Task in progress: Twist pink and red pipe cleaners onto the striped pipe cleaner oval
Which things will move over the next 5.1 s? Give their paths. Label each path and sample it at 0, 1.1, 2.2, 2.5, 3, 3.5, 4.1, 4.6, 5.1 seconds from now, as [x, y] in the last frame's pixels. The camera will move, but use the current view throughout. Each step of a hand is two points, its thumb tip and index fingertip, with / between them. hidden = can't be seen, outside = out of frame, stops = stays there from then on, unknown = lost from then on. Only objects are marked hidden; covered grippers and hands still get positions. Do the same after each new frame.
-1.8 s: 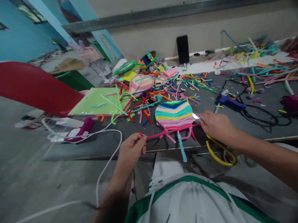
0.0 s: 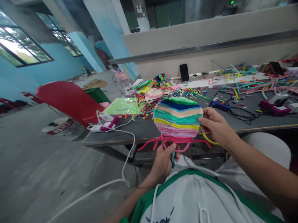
striped pipe cleaner oval: [178, 120] [178, 123] [175, 125] [181, 129] [183, 131] [185, 132] stops
left hand: [176, 143]/[174, 145] [175, 145]/[171, 147] [172, 145]/[172, 147] [177, 147]/[175, 150] [178, 147]/[177, 152] [180, 148]/[179, 153] [173, 144]/[180, 150] [178, 149]/[180, 151] [181, 150]/[180, 152]
right hand: [197, 118]/[200, 117] [197, 122]/[199, 121] [195, 130]/[193, 125] [187, 152]/[184, 148] [192, 152]/[190, 154] [194, 157]/[191, 155] [193, 154]/[193, 155] stops

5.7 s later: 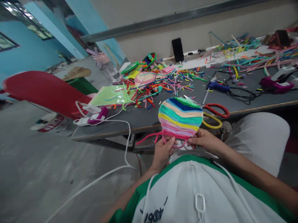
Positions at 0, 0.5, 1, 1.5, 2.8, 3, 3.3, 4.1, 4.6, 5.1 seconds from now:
striped pipe cleaner oval: [180, 119] [180, 120] [172, 115] [170, 112] [170, 113] [170, 112] [168, 114] [181, 143] [181, 145] [182, 145]
left hand: [175, 137]/[174, 141] [175, 137]/[174, 141] [170, 133]/[169, 137] [169, 132]/[169, 136] [173, 135]/[175, 135] [174, 134]/[176, 134] [178, 151]/[187, 142] [181, 130]/[184, 132] [186, 132]/[183, 137] [185, 132]/[187, 132]
right hand: [188, 140]/[187, 140] [189, 140]/[193, 144] [186, 138]/[184, 133] [180, 132]/[182, 141] [185, 129]/[186, 135] [185, 129]/[186, 136] [184, 121]/[186, 126] [194, 130]/[192, 136] [201, 123]/[198, 124] [204, 130]/[202, 136]

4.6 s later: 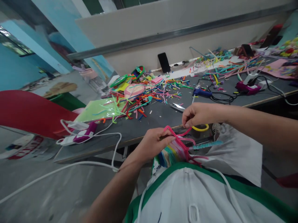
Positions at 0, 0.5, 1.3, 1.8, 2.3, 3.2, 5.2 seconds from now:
striped pipe cleaner oval: [171, 151] [172, 152] [172, 152] [172, 152] [173, 152] [170, 148] [155, 146]
scissors with red and yellow handles: [184, 111] [184, 111] [184, 111] [184, 111] [184, 111] [184, 111] [221, 122]
left hand: [174, 138]/[172, 143] [174, 138]/[176, 138] [171, 138]/[173, 142] [174, 138]/[173, 141] [177, 139]/[174, 142] [173, 134]/[168, 139] [153, 127]/[149, 132]
right hand: [187, 128]/[184, 129] [191, 134]/[190, 140] [183, 135]/[184, 138] [178, 134]/[175, 136] [179, 135]/[176, 134] [184, 134]/[187, 132] [222, 138]/[210, 123]

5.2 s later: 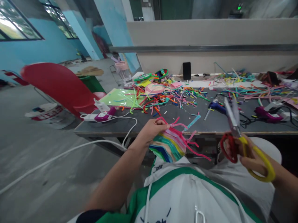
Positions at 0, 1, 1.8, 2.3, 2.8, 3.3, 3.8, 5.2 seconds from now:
striped pipe cleaner oval: [169, 145] [176, 150] [178, 150] [176, 148] [180, 152] stops
scissors with red and yellow handles: [239, 140] [214, 144] [213, 150] [216, 116] [210, 119] stops
left hand: [171, 127]/[165, 130] [184, 132]/[179, 135] [184, 133]/[180, 135] [182, 131]/[176, 134] [186, 136]/[180, 139] [186, 134]/[181, 137] stops
right hand: [237, 156]/[226, 138] [224, 151]/[216, 141] [221, 156]/[215, 150] [220, 121]/[219, 111] [193, 136]/[188, 134] [195, 135]/[190, 137] [191, 135]/[189, 138] [189, 134]/[188, 137]

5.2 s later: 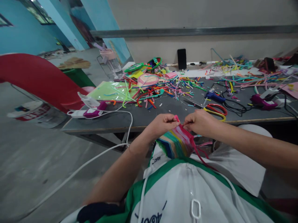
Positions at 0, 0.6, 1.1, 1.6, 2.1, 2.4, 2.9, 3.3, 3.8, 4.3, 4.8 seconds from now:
left hand: [180, 124]/[177, 127] [182, 123]/[177, 127] [180, 123]/[178, 124] [181, 127]/[183, 126] [180, 127]/[184, 128] [183, 128]/[184, 129] [178, 125]/[178, 126] [177, 125]/[178, 125] [180, 130]/[180, 133] [180, 131]/[181, 133] [179, 129]/[180, 130]
right hand: [186, 125]/[185, 128] [186, 125]/[184, 128] [186, 125]/[185, 128] [187, 125]/[186, 128] [189, 125]/[188, 127] [190, 125]/[188, 125] [192, 129]/[189, 131] [189, 129]/[188, 131] [185, 122]/[183, 125] [185, 122]/[184, 123] [185, 127]/[187, 132]

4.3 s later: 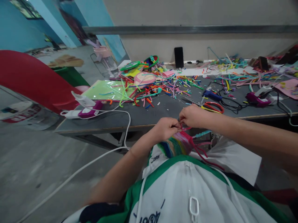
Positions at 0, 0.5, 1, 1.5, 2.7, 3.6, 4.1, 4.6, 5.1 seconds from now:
striped pipe cleaner oval: [176, 144] [174, 142] [173, 140] [173, 139] [176, 139] [179, 95] [181, 103] [183, 110] [186, 108]
left hand: [179, 130]/[179, 131] [178, 128]/[178, 129] [178, 125]/[177, 127] [180, 122]/[180, 125] [179, 119]/[179, 119] [167, 106]/[164, 100] [168, 110]/[165, 102] [171, 112]/[169, 106] [168, 106]/[170, 103]
right hand: [184, 121]/[182, 122] [183, 125]/[186, 130] [187, 123]/[186, 128] [185, 124]/[183, 126] [186, 123]/[186, 126] [208, 104]/[206, 105] [213, 111]/[207, 116] [204, 123]/[203, 125] [205, 113]/[200, 115]

